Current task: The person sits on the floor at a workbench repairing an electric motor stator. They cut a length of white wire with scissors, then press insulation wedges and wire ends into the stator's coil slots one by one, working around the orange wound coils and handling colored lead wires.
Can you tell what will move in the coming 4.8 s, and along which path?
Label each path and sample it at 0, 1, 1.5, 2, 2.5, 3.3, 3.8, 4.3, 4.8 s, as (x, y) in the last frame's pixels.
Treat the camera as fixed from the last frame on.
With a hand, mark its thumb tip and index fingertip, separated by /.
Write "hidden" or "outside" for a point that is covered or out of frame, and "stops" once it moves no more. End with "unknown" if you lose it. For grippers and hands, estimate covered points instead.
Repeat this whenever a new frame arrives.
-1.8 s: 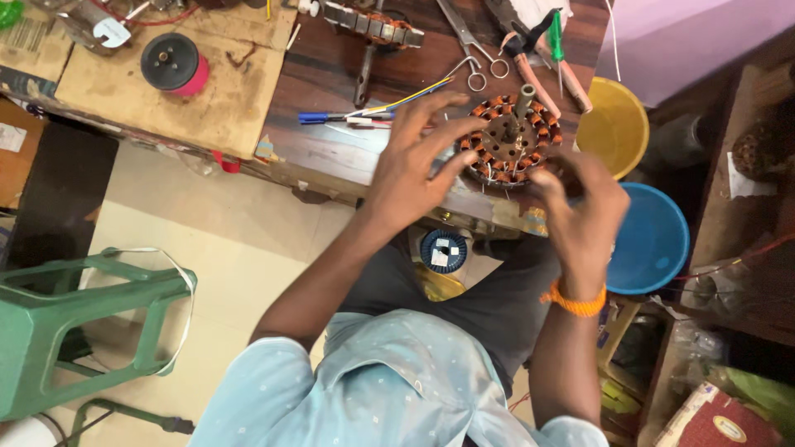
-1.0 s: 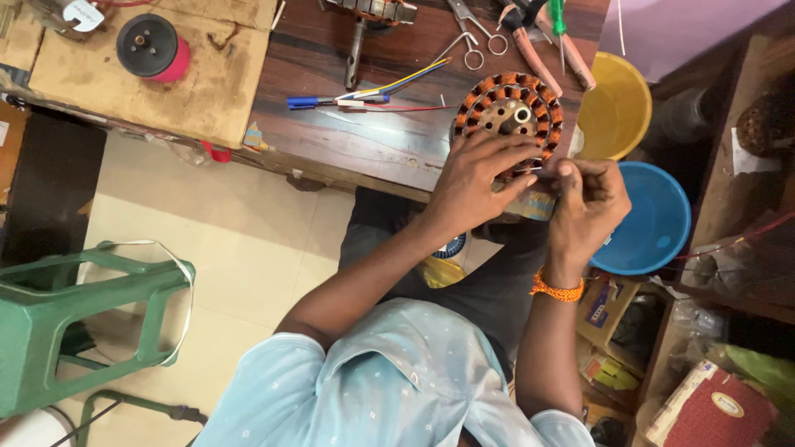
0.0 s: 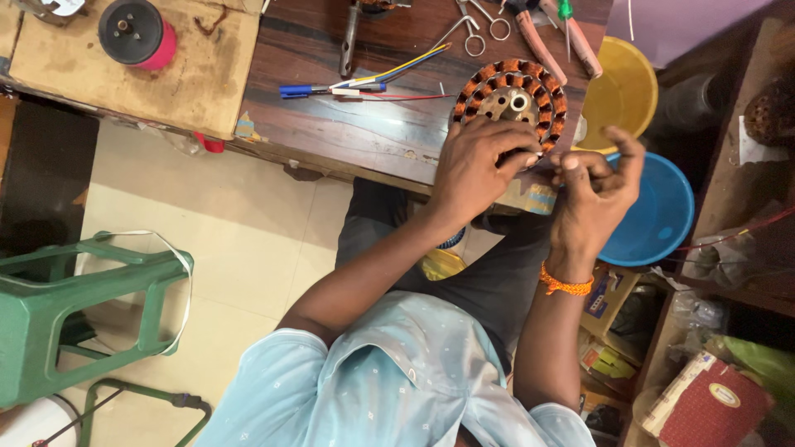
left hand: (533, 158)/(535, 144) (545, 160)/(550, 151) (549, 167)/(552, 159) (548, 166)/(551, 159) (546, 170)/(550, 161) (545, 169)/(548, 163) stops
right hand: (569, 153)/(598, 142) (568, 166)/(567, 154) (599, 152)/(589, 148) (564, 162)/(571, 164) (574, 176)/(567, 161) (574, 166)/(573, 170) (568, 176)/(565, 165) (587, 177)/(585, 162) (599, 163)/(595, 160)

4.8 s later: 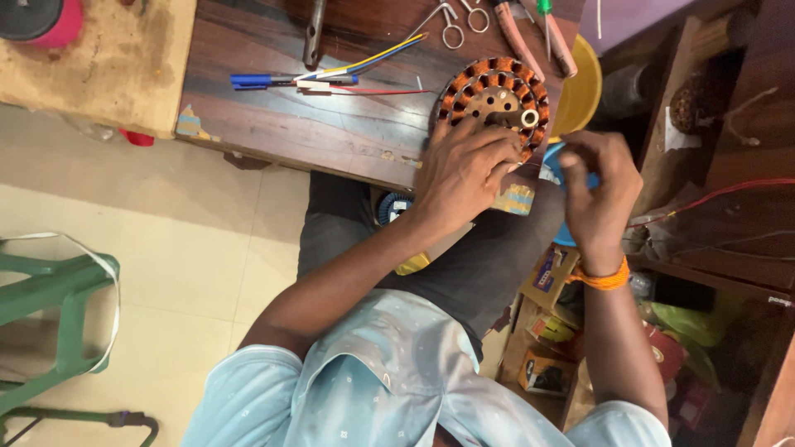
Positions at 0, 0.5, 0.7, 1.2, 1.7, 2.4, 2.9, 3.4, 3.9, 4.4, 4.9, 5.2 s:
left hand: (508, 165)/(512, 158) (507, 165)/(507, 161) (505, 166)/(509, 160) (505, 166)/(508, 160) (505, 164)/(508, 158) (502, 163)/(507, 155) (505, 163)/(506, 159) (504, 162)/(508, 155) (512, 166)/(512, 160) (361, 215)/(360, 210) (311, 160)/(312, 158) (290, 153)/(286, 148)
right hand: (560, 155)/(557, 153) (542, 159)/(536, 158) (555, 164)/(561, 146) (553, 159)/(538, 165) (532, 166)/(529, 164) (538, 178)/(529, 155) (560, 160)/(563, 146) (529, 164)/(532, 159) (647, 159)/(640, 170) (512, 240)/(511, 240) (562, 258)/(556, 262) (547, 257)/(543, 258)

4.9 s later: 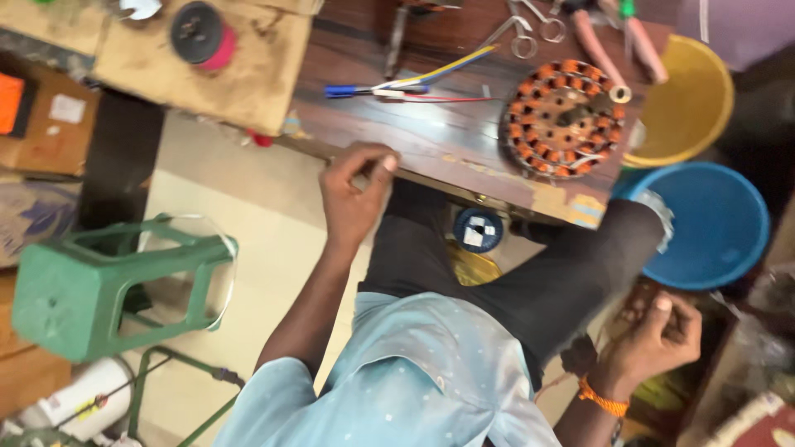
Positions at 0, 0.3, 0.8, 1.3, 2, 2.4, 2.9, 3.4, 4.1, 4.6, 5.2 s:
bundle of red, yellow and blue lead wires: (422, 86) (422, 86) (471, 63) (470, 289) (504, 279) (519, 284) (543, 291) (553, 272) hidden hidden hidden
left hand: (393, 163)/(395, 162) (376, 156)/(373, 151) (468, 80)/(463, 66) (444, 275)/(442, 257) (494, 284)/(496, 268) (501, 297)/(509, 268) (533, 299)/(537, 284) (557, 277)/(561, 262) (572, 176)/(598, 152) (573, 171)/(595, 153) (594, 173)/(605, 158)
right hand: (662, 296)/(654, 299) (642, 291)/(637, 292) (658, 299)/(643, 299) (613, 390)/(622, 371) (515, 284)/(523, 283) (541, 294)/(551, 291) (561, 293)/(563, 294) (626, 172)/(623, 160) (615, 189)/(621, 187) (627, 175)/(628, 177) (618, 152)/(630, 151)

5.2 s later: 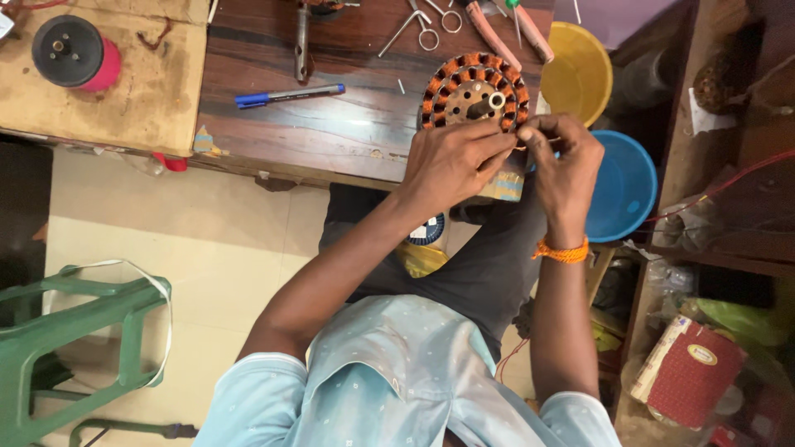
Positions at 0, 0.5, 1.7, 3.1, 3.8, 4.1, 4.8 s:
round stator with orange copper coils: (475, 104) (485, 104) (487, 106) (492, 108) stops
left hand: (506, 153)/(513, 137) (514, 157)/(522, 143) (522, 156)/(520, 146) (522, 167)/(526, 150) (533, 156)/(530, 150) (531, 152)/(529, 141) (527, 147)/(527, 139)
right hand: (524, 131)/(534, 129) (532, 144)/(536, 136) (536, 152)/(544, 145) (540, 168)/(547, 163) (564, 156)/(556, 150) (556, 162)/(560, 146) (541, 165)/(550, 143)

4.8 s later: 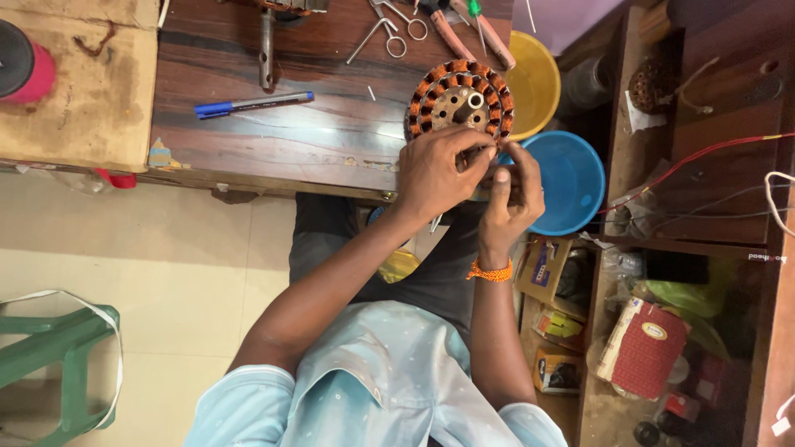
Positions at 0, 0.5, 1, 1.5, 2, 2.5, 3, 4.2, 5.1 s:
right hand: (503, 166)/(510, 146) (500, 172)/(504, 150) (510, 151)/(503, 146) (510, 152)/(509, 148) (518, 143)/(520, 142) (500, 162)/(518, 148) (503, 159)/(509, 155) (506, 163)/(517, 153) (509, 155)/(511, 149)

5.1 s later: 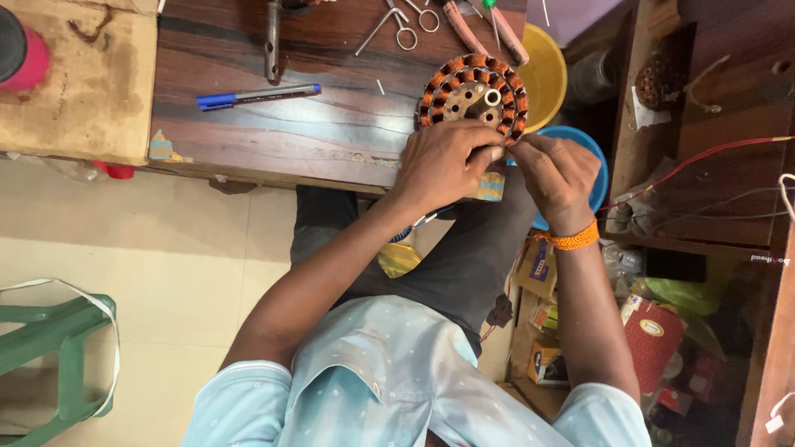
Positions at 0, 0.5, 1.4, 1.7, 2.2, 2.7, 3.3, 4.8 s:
round stator with orange copper coils: (472, 104) (472, 108) (473, 116) (440, 130) (437, 117) stops
bundle of red, yellow and blue lead wires: (425, 220) (427, 222) (429, 206) (455, 215) (479, 230) (458, 239) (419, 219) (423, 207)
left hand: (496, 151)/(501, 141) (496, 155)/(500, 145) (484, 116)/(494, 91) (464, 126)/(460, 96) (439, 187)/(427, 159) (458, 246)/(460, 234) (404, 229)/(405, 210) (401, 161)/(409, 148)
right hand: (515, 151)/(518, 145) (516, 161)/(525, 147) (462, 227)/(466, 215) (443, 222)/(455, 200) (449, 236)/(446, 232) (458, 254)/(474, 242) (496, 260)/(503, 261) (473, 150)/(478, 139)

